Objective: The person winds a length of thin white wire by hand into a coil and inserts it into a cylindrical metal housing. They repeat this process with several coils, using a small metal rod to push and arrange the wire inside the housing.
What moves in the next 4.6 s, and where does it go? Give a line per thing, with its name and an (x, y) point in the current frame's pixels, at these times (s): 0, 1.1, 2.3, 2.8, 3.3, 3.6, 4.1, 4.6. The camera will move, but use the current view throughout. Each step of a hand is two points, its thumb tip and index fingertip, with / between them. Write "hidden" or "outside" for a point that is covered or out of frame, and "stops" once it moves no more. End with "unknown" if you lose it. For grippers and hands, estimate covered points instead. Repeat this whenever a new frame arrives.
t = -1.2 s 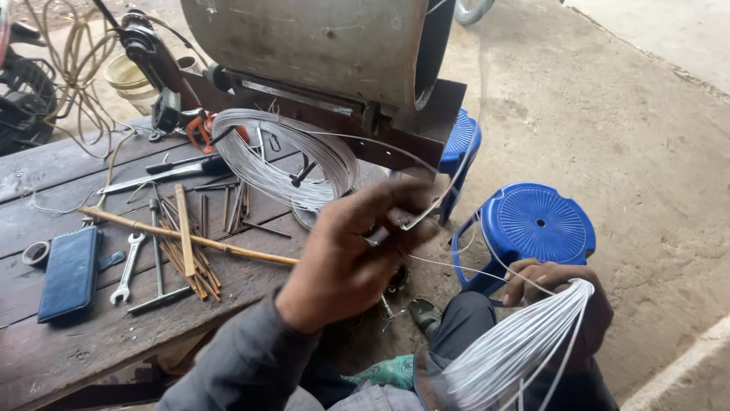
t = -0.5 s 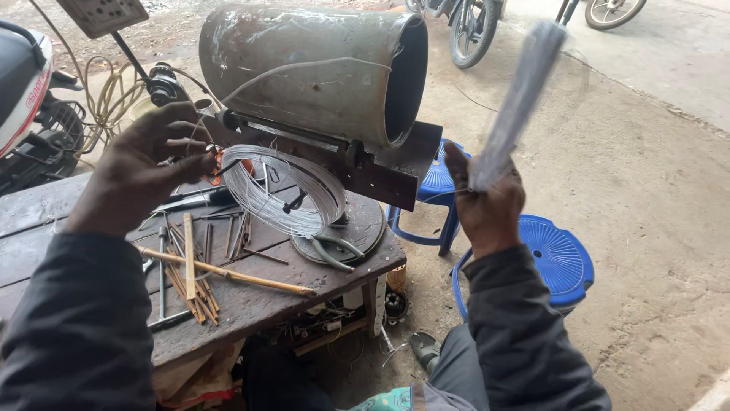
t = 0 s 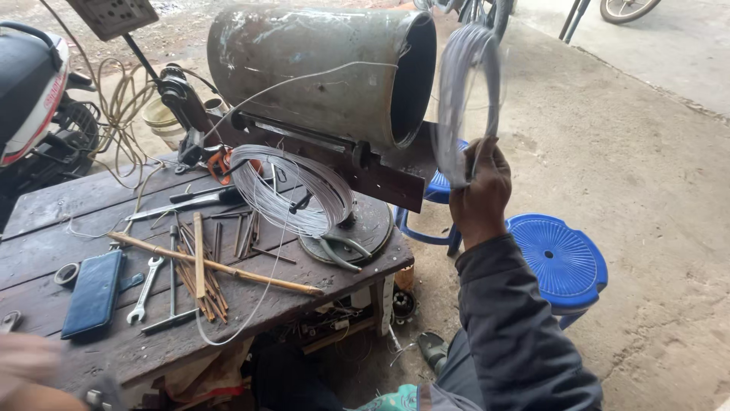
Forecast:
white wire coil: (469, 105) (334, 310) (321, 334) (305, 331) (305, 313) (313, 298) (319, 297) (325, 285)
left hand: (121, 365)/(134, 335) (251, 391)/(277, 383) (234, 336)/(258, 341) (223, 338)/(249, 336) (237, 306)/(270, 308) (256, 274)/(284, 239) outside/(255, 210) (285, 297)/(285, 213)
right hand: (465, 150)/(468, 143) (389, 253)/(400, 227) (383, 318)/(371, 283) (360, 300)/(366, 281) (356, 360)/(368, 247) (343, 338)/(395, 245) (335, 355)/(385, 256) (333, 343)/(386, 242)

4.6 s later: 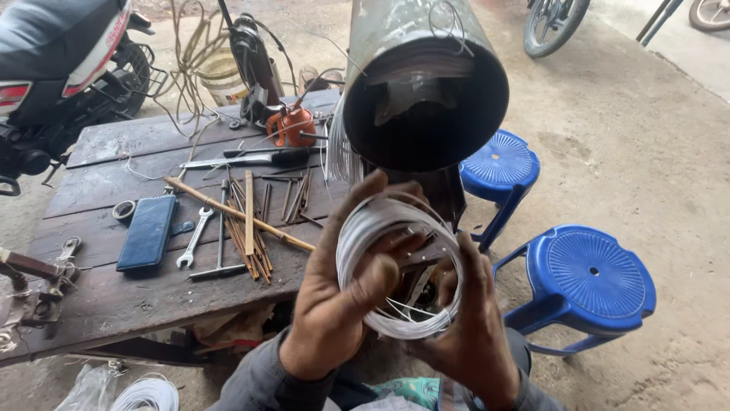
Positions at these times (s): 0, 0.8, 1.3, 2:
white wire coil: (399, 267) (535, 235) (545, 283) (394, 303)
left hand: (379, 275)/(370, 184) (469, 306)/(448, 254) (476, 317)/(499, 302) (368, 329)/(328, 247)
right hand: (388, 326)/(465, 232) (453, 333)/(488, 219) (507, 283)/(533, 237) (412, 309)/(504, 226)

